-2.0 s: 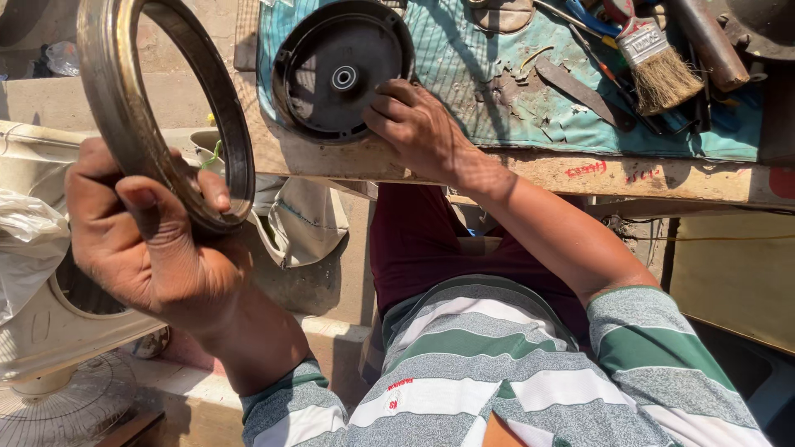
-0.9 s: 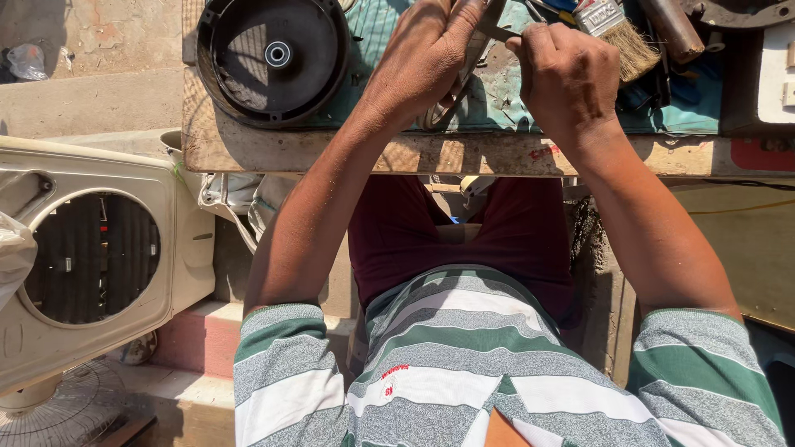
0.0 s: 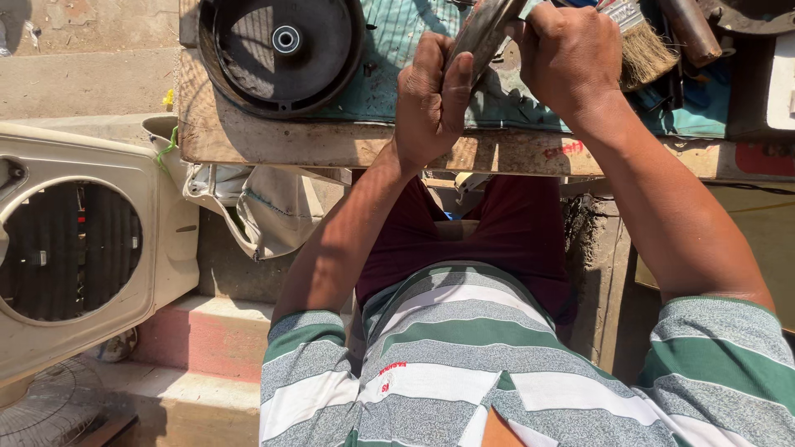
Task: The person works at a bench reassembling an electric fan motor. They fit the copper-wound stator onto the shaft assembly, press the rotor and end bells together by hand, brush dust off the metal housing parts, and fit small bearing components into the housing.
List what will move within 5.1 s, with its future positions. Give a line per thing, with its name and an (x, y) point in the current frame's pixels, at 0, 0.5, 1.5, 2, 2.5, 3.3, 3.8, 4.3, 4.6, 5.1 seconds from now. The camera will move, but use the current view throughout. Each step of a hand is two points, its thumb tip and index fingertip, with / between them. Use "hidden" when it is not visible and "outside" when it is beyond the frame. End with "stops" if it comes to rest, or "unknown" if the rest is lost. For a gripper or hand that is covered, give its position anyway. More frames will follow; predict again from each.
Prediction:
large metal ring: (481, 40) (490, 40) (508, 40) (493, 21) (487, 71) (487, 46) (484, 59) (482, 70) hidden hidden
flat metal scraper blade: (517, 27) hidden hidden (503, 59) (518, 51) (544, 37) hidden hidden hidden hidden
right hand: (493, 55)/(511, 64) (517, 41)/(533, 45) (511, 64)/(523, 69) (499, 59)/(512, 67) (517, 57)/(525, 58) (559, 67)/(550, 32) unknown

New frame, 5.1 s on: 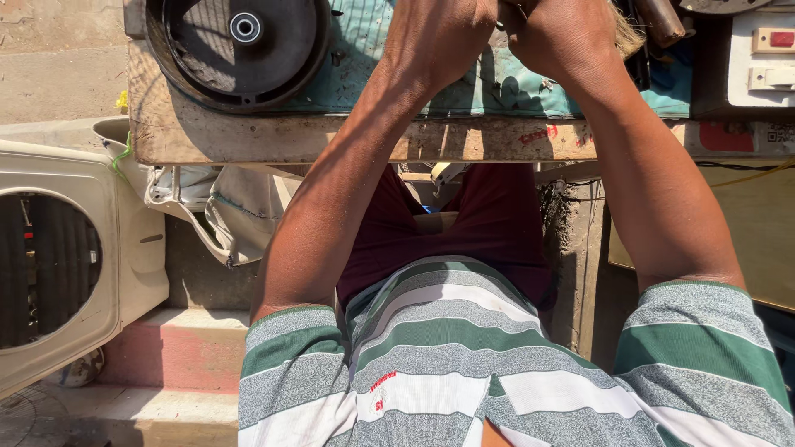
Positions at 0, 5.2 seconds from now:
right hand: (525, 26)/(514, 17) (486, 63)/(487, 71)

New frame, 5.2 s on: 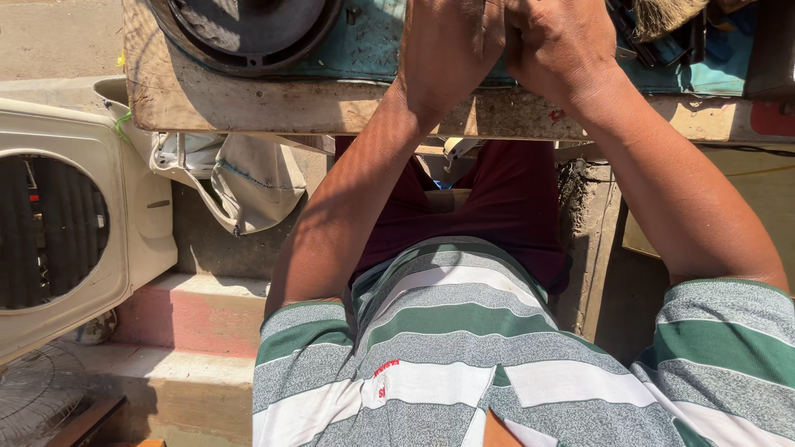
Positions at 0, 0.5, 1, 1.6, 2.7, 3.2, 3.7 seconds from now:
large metal ring: hidden (498, 21) (485, 17) outside (495, 17) (485, 15) hidden
flat metal scraper blade: hidden hidden (501, 10) (612, 69) (614, 59) (608, 73) (627, 40)
right hand: (519, 26)/(519, 37) (527, 11)/(524, 21) (516, 17)/(504, 22) (489, 57)/(501, 40) (513, 29)/(508, 31) (498, 42)/(489, 35) (512, 21)/(508, 8)

